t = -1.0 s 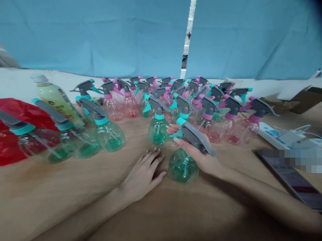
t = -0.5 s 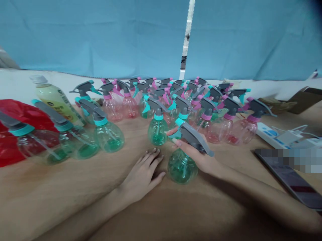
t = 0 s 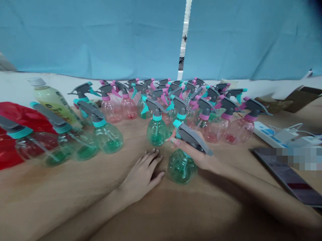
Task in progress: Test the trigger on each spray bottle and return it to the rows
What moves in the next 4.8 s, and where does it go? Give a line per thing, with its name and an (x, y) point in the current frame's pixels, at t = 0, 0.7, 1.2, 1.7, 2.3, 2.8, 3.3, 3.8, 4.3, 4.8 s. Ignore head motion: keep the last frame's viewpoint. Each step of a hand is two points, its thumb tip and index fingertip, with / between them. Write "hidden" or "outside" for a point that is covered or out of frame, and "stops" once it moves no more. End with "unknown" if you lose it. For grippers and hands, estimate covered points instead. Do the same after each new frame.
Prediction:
green spray bottle with grey and teal head: (183, 157) (183, 157) (182, 158) (182, 159) (172, 158) (129, 141) (131, 132) (132, 129) stops
green spray bottle with grey and teal head: (157, 126) (157, 126) (157, 126) (157, 126) (157, 126) (157, 126) (157, 126) (157, 126) (156, 126) (168, 154)
left hand: (163, 173)/(162, 157) (163, 173)/(162, 157) (163, 175)/(162, 157) (163, 175)/(162, 158) (152, 178)/(153, 163) (121, 185)/(124, 170) (122, 184)/(126, 170) (122, 183)/(125, 167) (142, 174)/(143, 158) (175, 177)/(155, 145)
right hand: (175, 141)/(173, 142) (173, 143)/(168, 137) (170, 144)/(166, 135) (175, 154)/(172, 145) (168, 175)/(170, 149) (119, 151)/(129, 130) (121, 136)/(131, 118) (146, 128)/(147, 116) (151, 106)/(152, 99) (165, 135)/(165, 127)

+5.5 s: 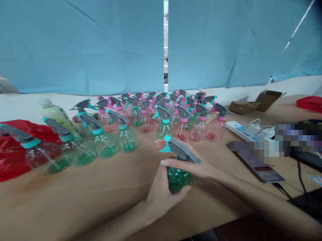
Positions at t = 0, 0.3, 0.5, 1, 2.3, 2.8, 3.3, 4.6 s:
green spray bottle with grey and teal head: (180, 171) (179, 168) (177, 166) (168, 152) (165, 149) stops
left hand: (186, 185)/(176, 158) (186, 186)/(177, 156) (184, 184)/(175, 155) (158, 177)/(157, 152) (158, 173)/(157, 159) stops
right hand: (165, 164)/(160, 146) (165, 158)/(162, 148) (163, 155)/(159, 145) (157, 137)/(156, 137) (156, 136)/(153, 134) stops

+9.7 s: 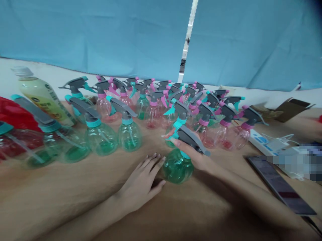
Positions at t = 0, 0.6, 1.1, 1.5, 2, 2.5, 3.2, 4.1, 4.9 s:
green spray bottle with grey and teal head: (180, 158) (180, 158) (179, 158) (179, 159) (179, 159) (179, 158) (179, 159) (180, 160) (152, 132)
left hand: (164, 181)/(164, 160) (163, 181)/(164, 159) (163, 180)/(164, 160) (163, 181)/(164, 159) (164, 181)/(164, 161) (164, 181)/(164, 161) (164, 182)/(164, 162) (161, 179)/(161, 163) (165, 191)/(169, 179)
right hand: (173, 141)/(170, 141) (173, 141)/(171, 144) (173, 142)/(167, 137) (172, 143)/(167, 137) (173, 143)/(167, 137) (172, 142)/(171, 141) (173, 143)/(166, 137) (175, 169)/(181, 153) (144, 137)/(155, 122)

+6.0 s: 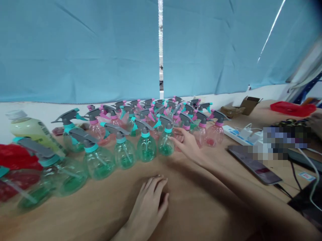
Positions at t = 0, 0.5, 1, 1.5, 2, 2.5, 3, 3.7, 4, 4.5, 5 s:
green spray bottle with grey and teal head: (167, 139) (168, 140) (180, 169) (198, 177) (201, 164) (186, 154) (182, 153) stops
left hand: (163, 193)/(169, 182) (160, 188)/(166, 179) (173, 188)/(160, 162) (198, 197)/(185, 168) (177, 191)/(173, 165) (171, 186)/(169, 167) stops
right hand: (171, 137)/(173, 129) (164, 139)/(169, 131) (172, 170)/(175, 153) (185, 164)/(177, 148) (187, 149)/(183, 147) (177, 143)/(173, 139) (176, 141)/(176, 145) (176, 142)/(171, 139) stops

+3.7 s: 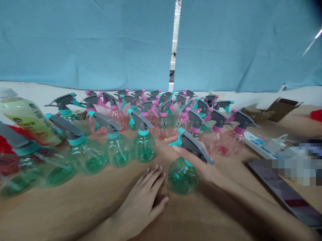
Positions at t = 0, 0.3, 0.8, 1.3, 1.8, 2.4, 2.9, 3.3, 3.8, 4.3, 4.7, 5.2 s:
right hand: (177, 149)/(171, 143) (175, 150)/(170, 143) (176, 151)/(171, 145) (177, 151)/(173, 143) (177, 151)/(171, 145) (177, 153)/(174, 147) (179, 150)/(181, 155) (178, 150)/(178, 153) (178, 151)/(173, 146) (178, 152)/(172, 143) stops

